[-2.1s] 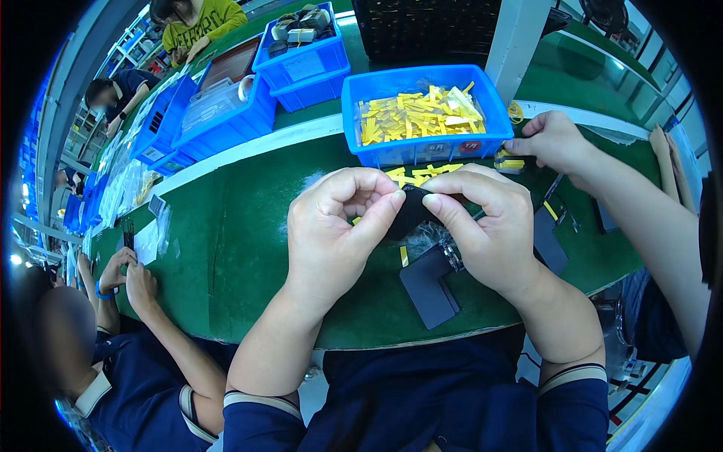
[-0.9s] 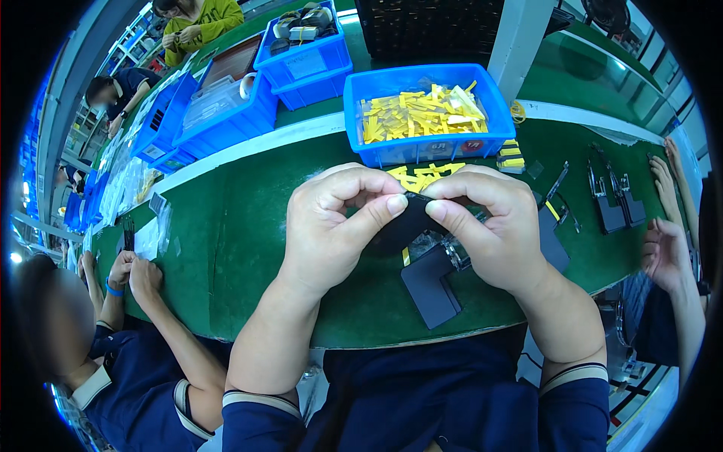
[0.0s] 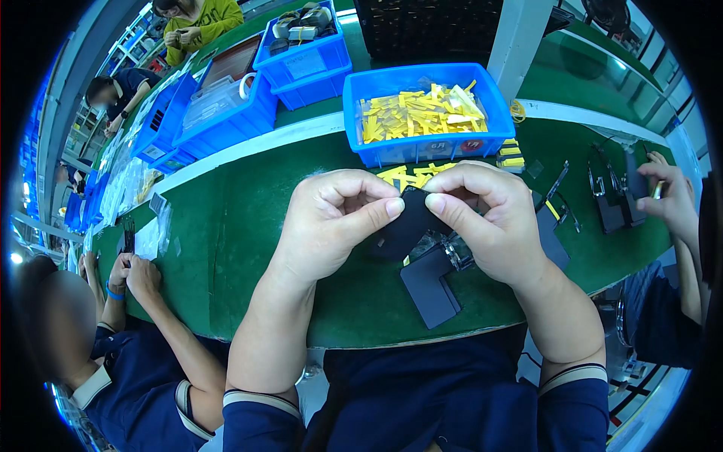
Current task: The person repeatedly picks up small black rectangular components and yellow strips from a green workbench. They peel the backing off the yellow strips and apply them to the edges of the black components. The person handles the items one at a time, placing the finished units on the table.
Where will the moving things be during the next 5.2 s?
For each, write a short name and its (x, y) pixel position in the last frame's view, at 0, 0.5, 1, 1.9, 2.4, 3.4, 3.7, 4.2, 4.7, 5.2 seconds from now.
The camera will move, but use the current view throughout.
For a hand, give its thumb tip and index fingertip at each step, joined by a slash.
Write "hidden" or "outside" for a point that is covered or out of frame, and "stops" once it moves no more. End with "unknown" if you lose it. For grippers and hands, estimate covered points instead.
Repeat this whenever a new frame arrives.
black L-shaped component: (404, 225) (415, 232) (424, 223) (434, 210) (428, 216) (427, 222) (433, 228) (435, 210) (293, 140) (251, 176)
left hand: (398, 205)/(395, 201) (418, 215)/(412, 206) (410, 213)/(407, 208) (410, 212)/(406, 212) (413, 210)/(409, 200) (411, 209)/(407, 208) (420, 223)/(414, 218) (405, 198)/(406, 180) (268, 153)/(253, 137) (228, 183)/(208, 185)
right hand: (433, 201)/(430, 193) (433, 199)/(432, 196) (440, 193)/(439, 186) (451, 182)/(452, 178) (445, 187)/(446, 182) (447, 185)/(444, 184) (449, 192)/(448, 187) (451, 172)/(448, 171) (439, 176)/(444, 140) (428, 195)/(426, 166)

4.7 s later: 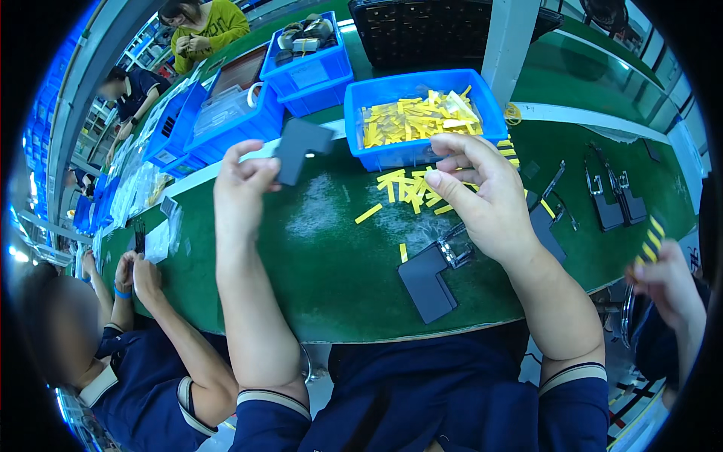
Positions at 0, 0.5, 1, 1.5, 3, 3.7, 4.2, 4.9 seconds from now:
black L-shaped component: (298, 147) (260, 180) stops
black L-shaped component: (425, 281) (425, 281) (425, 281) (436, 277) (415, 205) (413, 208) (417, 212) (420, 215)
left hand: (275, 159)/(261, 144) (237, 187)/(219, 189) (438, 314)/(427, 238) (448, 291)/(434, 229) (414, 214)/(404, 179) (401, 199)/(396, 176) (406, 212)/(402, 183) (408, 207)/(404, 183)
right hand: (431, 178)/(437, 144) (422, 195)/(420, 169) (436, 183)/(433, 164) (523, 246)/(536, 212) (435, 182)/(436, 175) (455, 152)/(448, 131) (445, 165)/(437, 152) (441, 171)/(441, 171)

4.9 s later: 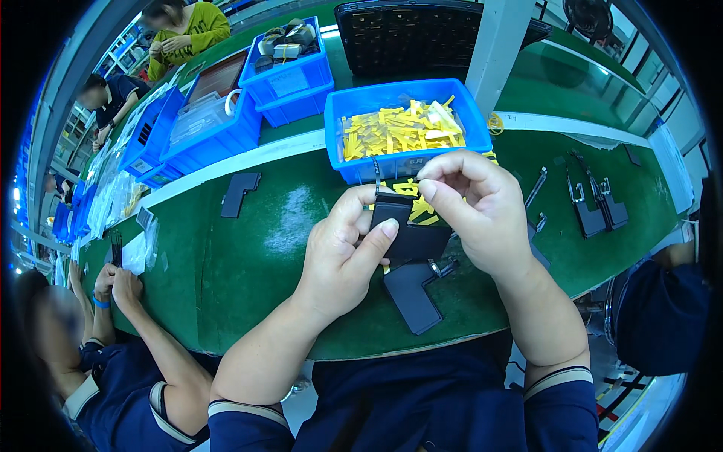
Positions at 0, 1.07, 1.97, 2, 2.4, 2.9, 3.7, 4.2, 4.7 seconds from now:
black L-shaped component: (407, 232) (403, 239) (400, 241) (400, 242) (403, 251) (404, 252) (406, 254) (397, 241) (395, 237)
left hand: (392, 222)/(388, 197) (398, 232)/(388, 204) (397, 231)/(389, 213) (398, 234)/(390, 215) (400, 240)/(394, 221) (398, 242)/(395, 221) (398, 243)/(401, 220) (400, 235)/(396, 220) (384, 218)/(383, 205)
right hand: (427, 185)/(427, 186) (421, 205)/(417, 190) (418, 206)/(411, 201) (417, 207)/(408, 203) (411, 221)/(411, 215) (418, 220)/(418, 213) (426, 226)/(429, 217) (415, 225)/(414, 211) (405, 230)/(409, 218)

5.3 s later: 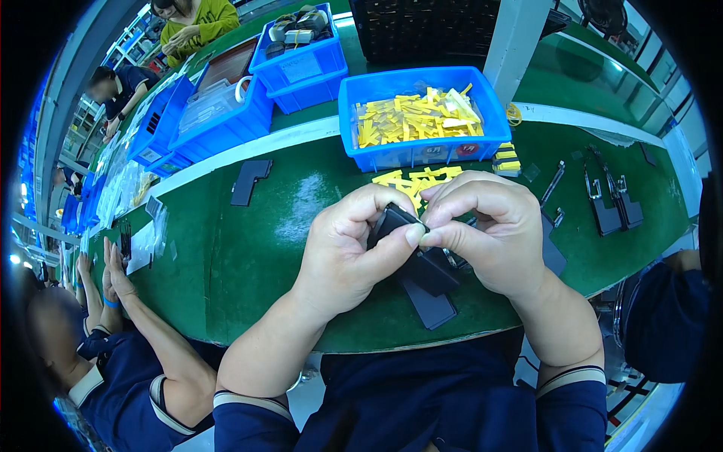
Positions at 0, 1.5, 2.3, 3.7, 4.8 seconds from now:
black L-shaped component: (411, 249) (409, 225) (411, 222) (419, 221) (414, 216)
left hand: (417, 231)/(413, 218) (419, 217)/(406, 173) (415, 221)/(410, 176) (397, 210)/(393, 202) (395, 205)/(392, 195)
right hand: (421, 236)/(432, 224) (418, 205)/(412, 193) (421, 205)/(418, 197) (417, 195)/(416, 192) (413, 195)/(412, 182)

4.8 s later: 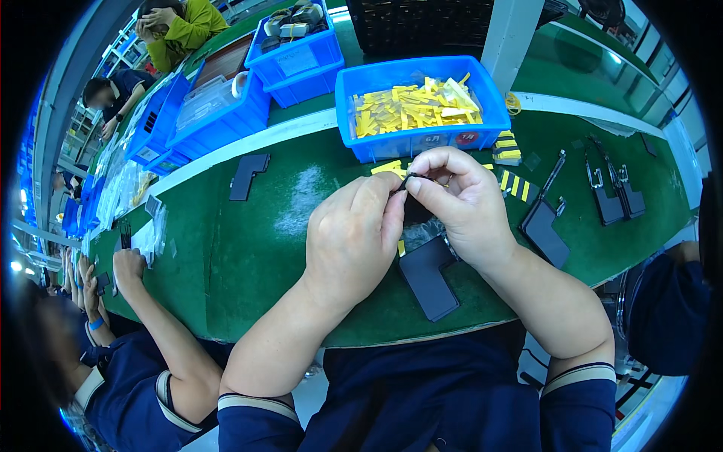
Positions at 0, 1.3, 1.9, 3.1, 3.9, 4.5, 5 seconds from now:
black L-shaped component: (415, 206) (414, 199) (402, 222) (404, 209) (406, 207) (410, 210) (406, 213)
left hand: (395, 196)/(392, 185) (391, 191)/(387, 187) (395, 207)/(386, 198) (382, 190)/(382, 184) (385, 190)/(380, 183) (386, 193)/(382, 191) (391, 199)/(380, 199)
right hand: (412, 184)/(412, 172) (429, 175)/(428, 163) (421, 197)/(418, 192) (427, 190)/(432, 182) (425, 190)/(428, 180) (424, 193)/(427, 183) (423, 199)/(429, 189)

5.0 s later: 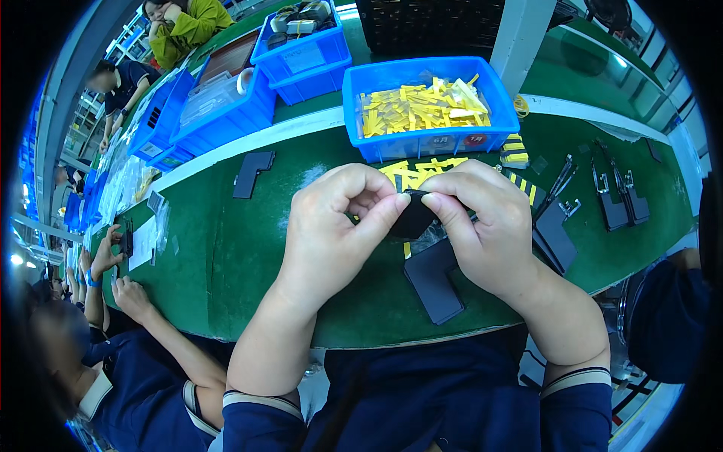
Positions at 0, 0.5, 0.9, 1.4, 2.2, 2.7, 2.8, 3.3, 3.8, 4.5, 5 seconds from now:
black L-shaped component: (412, 216) (415, 213) (417, 213) (416, 214) (412, 225) (412, 221) (411, 219) (416, 220) (431, 218) (430, 222) (441, 198)
left hand: (398, 201)/(387, 201) (396, 197)/(393, 186) (390, 197)/(389, 192) (396, 195)/(391, 196) (404, 203)/(398, 197) (408, 197)/(403, 191) (408, 197)/(404, 191) (407, 206)/(402, 202) (414, 216)/(408, 208) (420, 209)/(420, 204) (416, 214)/(421, 167)
right hand: (430, 202)/(436, 192) (435, 195)/(438, 186) (436, 194)/(438, 186) (435, 196)/(438, 188) (434, 202)/(434, 194) (439, 191)/(439, 185) (440, 188)/(440, 183) (431, 196)/(431, 188) (447, 180)/(445, 179) (449, 182)/(446, 180) (460, 160)/(453, 162)

